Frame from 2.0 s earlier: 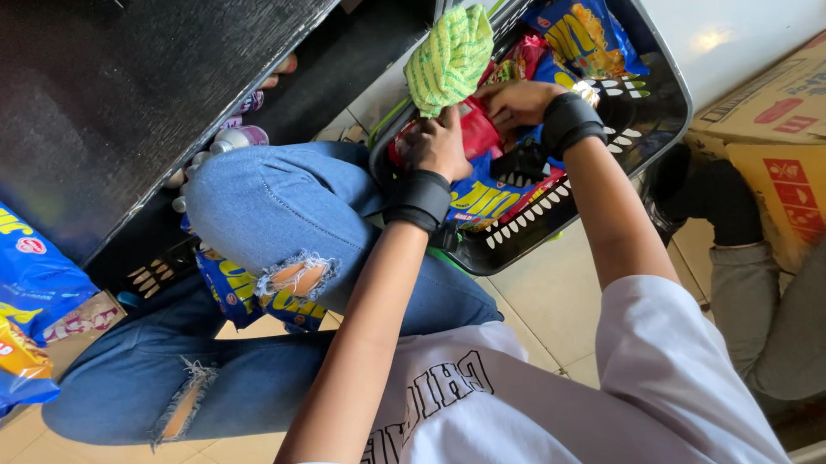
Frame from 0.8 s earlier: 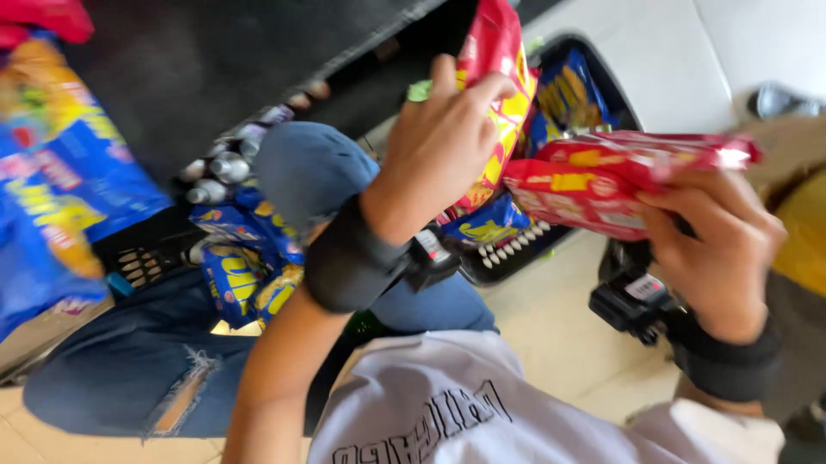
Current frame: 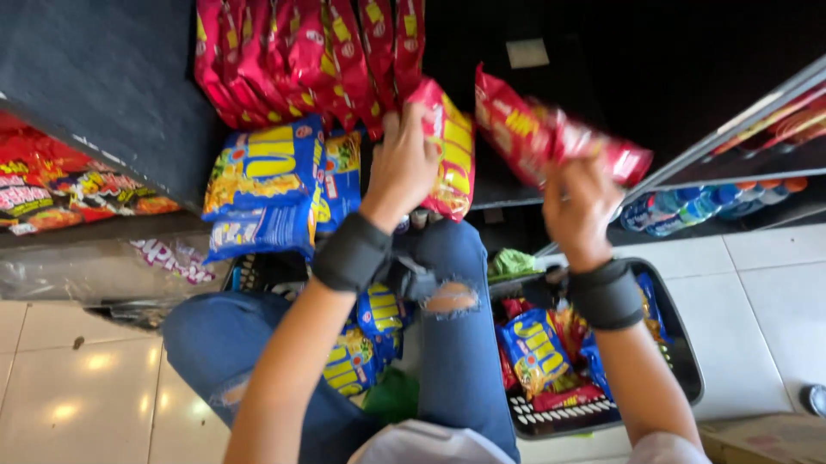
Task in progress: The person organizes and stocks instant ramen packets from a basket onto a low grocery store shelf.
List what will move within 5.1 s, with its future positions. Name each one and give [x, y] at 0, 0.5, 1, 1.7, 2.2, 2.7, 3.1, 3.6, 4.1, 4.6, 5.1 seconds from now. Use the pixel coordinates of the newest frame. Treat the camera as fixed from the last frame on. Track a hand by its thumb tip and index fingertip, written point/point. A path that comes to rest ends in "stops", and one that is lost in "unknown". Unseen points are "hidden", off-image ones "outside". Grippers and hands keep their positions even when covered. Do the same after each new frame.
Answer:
red Jin Spicy ramen packet: [445, 148] [419, 183] [424, 195] [415, 189] [415, 189] hidden hidden hidden [452, 192] [433, 181] [434, 139]
red Jin Spicy ramen packet: [523, 126] [474, 162] [495, 176] [487, 166] [490, 166] [445, 134] [399, 158] [368, 164] [492, 132] [439, 209] [463, 110]
red Jin Spicy ramen packet: [587, 148] [554, 176] [573, 165] [572, 180] [581, 178] [545, 175] [518, 151] [458, 199] [589, 135] [513, 184] [507, 178]
left hand: [428, 142]/[421, 108] [419, 186]/[410, 164] [455, 238]/[427, 189] [510, 188]/[459, 142] [485, 194]/[473, 176] [459, 204]/[410, 154] [428, 243]/[407, 171] [426, 256]/[400, 188] [433, 189]/[413, 153] [450, 226]/[403, 171] [462, 236]/[423, 149]
right hand: [556, 165]/[562, 176] [503, 259]/[505, 243] [581, 216]/[591, 193] [612, 203]/[633, 192] [607, 209]/[622, 189] [578, 221]/[577, 202] [560, 175]/[581, 131] [490, 211]/[530, 158] [617, 160]/[624, 127] [540, 201]/[557, 185] [524, 204]/[570, 154]

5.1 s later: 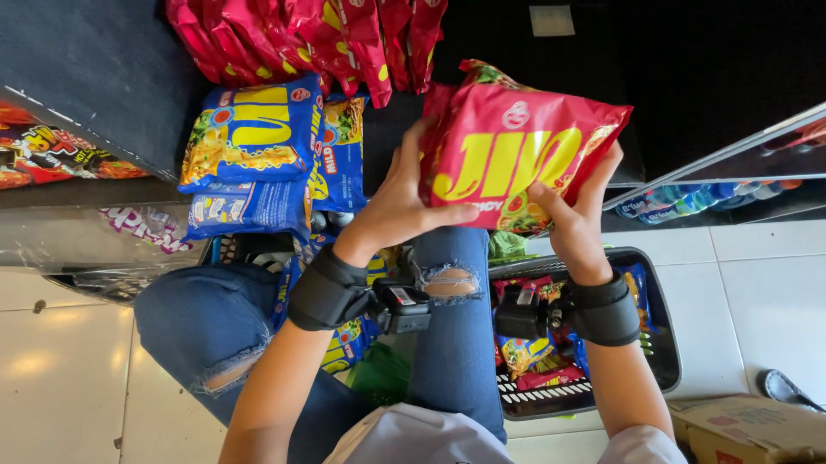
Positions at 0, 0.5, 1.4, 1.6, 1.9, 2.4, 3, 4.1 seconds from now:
red Jin Spicy ramen packet: [441, 106] [489, 97] [483, 111] [482, 109] [485, 106] [491, 93] [489, 93] [488, 117]
red Jin Spicy ramen packet: [480, 75] [492, 135] [486, 145] [485, 141] [489, 140] [486, 137] [481, 136] [594, 150]
red Jin Spicy ramen packet: [519, 155] [497, 177] [491, 183] [490, 181] [492, 182] [485, 201] [490, 235] [599, 198]
left hand: [467, 214]/[428, 117] [467, 209]/[405, 102] [470, 207]/[415, 109] [470, 206]/[413, 108] [450, 197]/[398, 86] [451, 129]/[432, 83] [447, 125]/[431, 87] [446, 102]/[440, 90]
right hand: [534, 183]/[587, 133] [499, 204]/[591, 103] [489, 212]/[492, 181] [491, 209]/[494, 180] [485, 206]/[557, 126] [509, 212]/[546, 210] [525, 248]/[554, 259] [622, 207]/[630, 170]

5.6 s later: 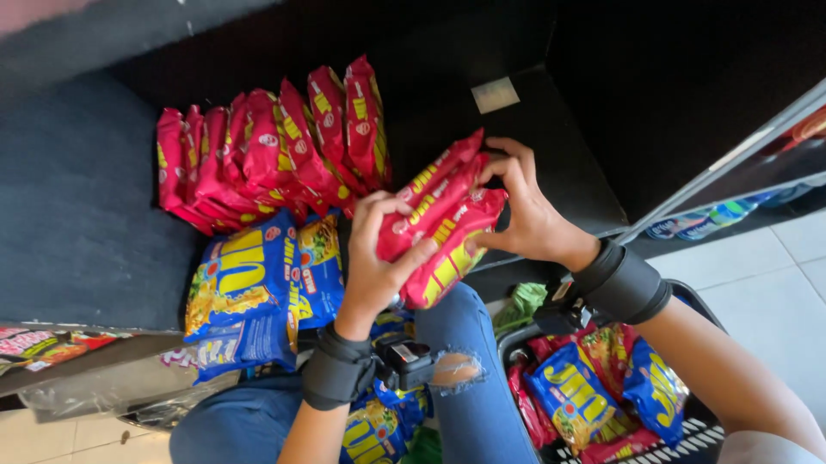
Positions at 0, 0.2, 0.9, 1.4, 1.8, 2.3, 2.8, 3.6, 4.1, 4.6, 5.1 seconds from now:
red Jin Spicy ramen packet: [432, 178] [435, 171] [411, 135] [387, 89] [371, 89] [363, 81] [377, 80] [385, 83] [396, 88] hidden hidden
red Jin Spicy ramen packet: [441, 206] [441, 201] [432, 157] [412, 102] [394, 100] [387, 80] [405, 94] [406, 80] [412, 89] hidden hidden
red Jin Spicy ramen packet: [458, 245] [456, 242] [458, 207] [444, 171] [430, 152] [433, 133] [445, 116] [448, 114] [447, 134] hidden hidden
left hand: [430, 239]/[404, 209] [437, 248]/[407, 207] [462, 245]/[428, 167] [452, 188]/[407, 118] [387, 178]/[406, 112] [386, 164]/[386, 102] [434, 179]/[409, 87] [432, 160]/[416, 84] [446, 203]/[436, 101] [559, 270]/[553, 227] [576, 347]/[566, 335]
right hand: [470, 231]/[483, 184] [471, 238]/[484, 159] [461, 190]/[428, 125] [451, 172]/[391, 95] [441, 161]/[383, 80] [431, 178]/[362, 83] [435, 135]/[413, 34] [438, 147]/[412, 60] [453, 154]/[433, 69] [610, 297]/[608, 258] [581, 345]/[589, 333]

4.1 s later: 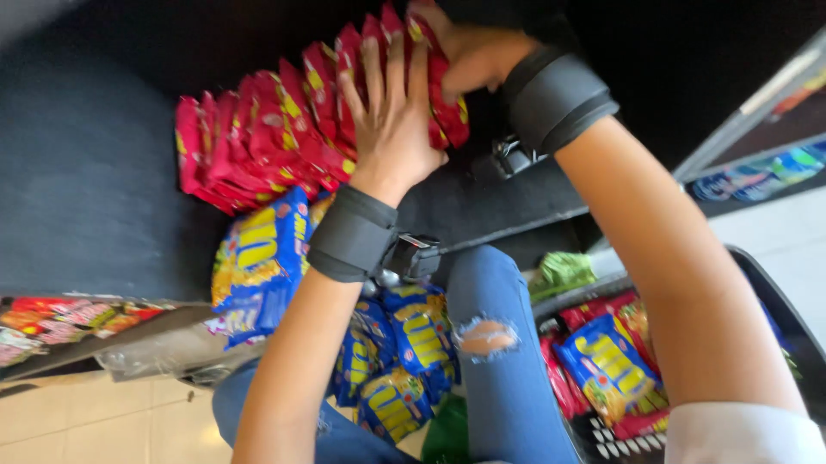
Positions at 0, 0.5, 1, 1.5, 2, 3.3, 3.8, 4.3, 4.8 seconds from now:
red Jin Spicy ramen packet: hidden hidden [641, 282] [619, 284] [617, 284] [643, 293] [671, 301] [698, 283] [754, 249]
red Jin Spicy ramen packet: hidden hidden hidden [564, 289] [553, 296] [592, 299] [633, 300] [714, 270] [654, 182]
left hand: [442, 160]/[417, 46] [559, 224]/[549, 177] [605, 305]/[595, 292] [557, 309]/[539, 286] [539, 304]/[529, 301] [580, 320]/[566, 321] [631, 324]/[616, 313] [707, 299]/[680, 292] [576, 173]/[569, 179]
right hand: [449, 106]/[422, 10] [614, 251]/[615, 207] [610, 302]/[620, 290] [575, 295]/[603, 272] [581, 307]/[586, 289] [613, 310]/[611, 293] [647, 311]/[646, 301] [692, 309]/[697, 303] outside

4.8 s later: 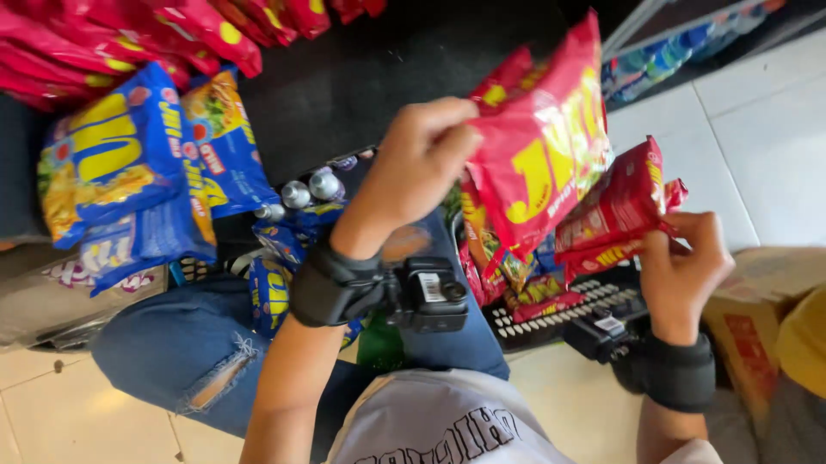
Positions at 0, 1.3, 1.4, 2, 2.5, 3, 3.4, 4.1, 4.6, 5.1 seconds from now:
red Jin Spicy ramen packet: [613, 206] [360, 87] [363, 97] [435, 93] [515, 52] [356, 94] [345, 98] [205, 127] [191, 142] [239, 134]
red Jin Spicy ramen packet: [542, 148] [267, 67] [260, 59] [315, 101] [307, 96] [254, 92] hidden hidden hidden hidden
red Jin Spicy ramen packet: hidden hidden hidden hidden [361, 39] hidden hidden [340, 56] [353, 82] outside
left hand: [478, 136]/[472, 142] [297, 171]/[211, 94] [299, 189]/[249, 103] [332, 205]/[268, 107] [308, 159]/[265, 123] [305, 149]/[285, 146] [325, 136]/[267, 92] [230, 186]/[131, 132] [200, 204]/[159, 160] [228, 216]/[221, 170]
right hand: [661, 236]/[662, 232] [294, 195]/[258, 176] [302, 212]/[258, 189] [445, 90]/[432, 101] outside/[639, 1] outside outside [367, 99]/outside [412, 91]/[395, 55] [393, 82]/outside

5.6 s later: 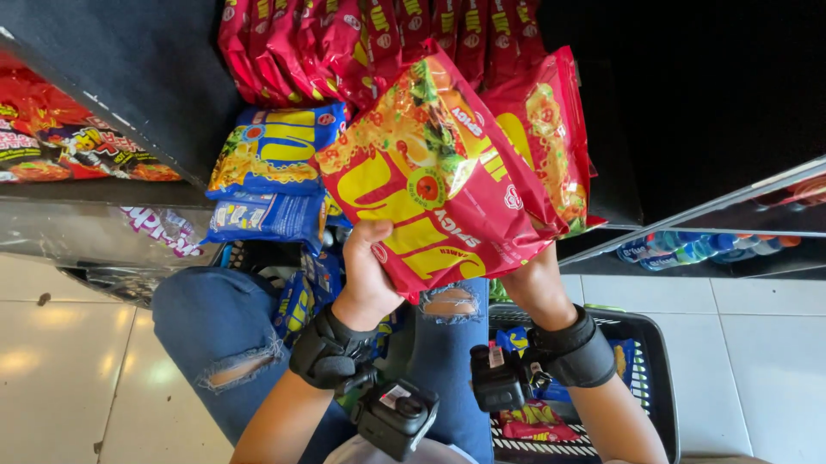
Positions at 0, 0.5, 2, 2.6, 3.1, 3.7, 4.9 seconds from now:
red Jin Spicy ramen packet: [432, 180] [448, 207] [476, 295] [559, 241] [572, 141] [521, 137] [541, 190]
red Jin Spicy ramen packet: hidden [393, 130] [454, 255] [509, 199] [468, 128] [435, 111] [538, 150]
red Jin Spicy ramen packet: [549, 142] [547, 185] [435, 181] [411, 176] [418, 186] [407, 177] [534, 117]
left hand: [383, 224]/[415, 190] [408, 232]/[411, 198] [435, 231]/[441, 209] [407, 228]/[403, 195] [435, 233]/[444, 185] [426, 201]/[426, 149] [516, 229]/[478, 127]
right hand: [499, 240]/[505, 198] [537, 215]/[535, 185] [517, 296]/[489, 244] [587, 251]/[586, 178] [614, 187]/[617, 142] [562, 181]/[543, 150] [535, 221]/[607, 108]

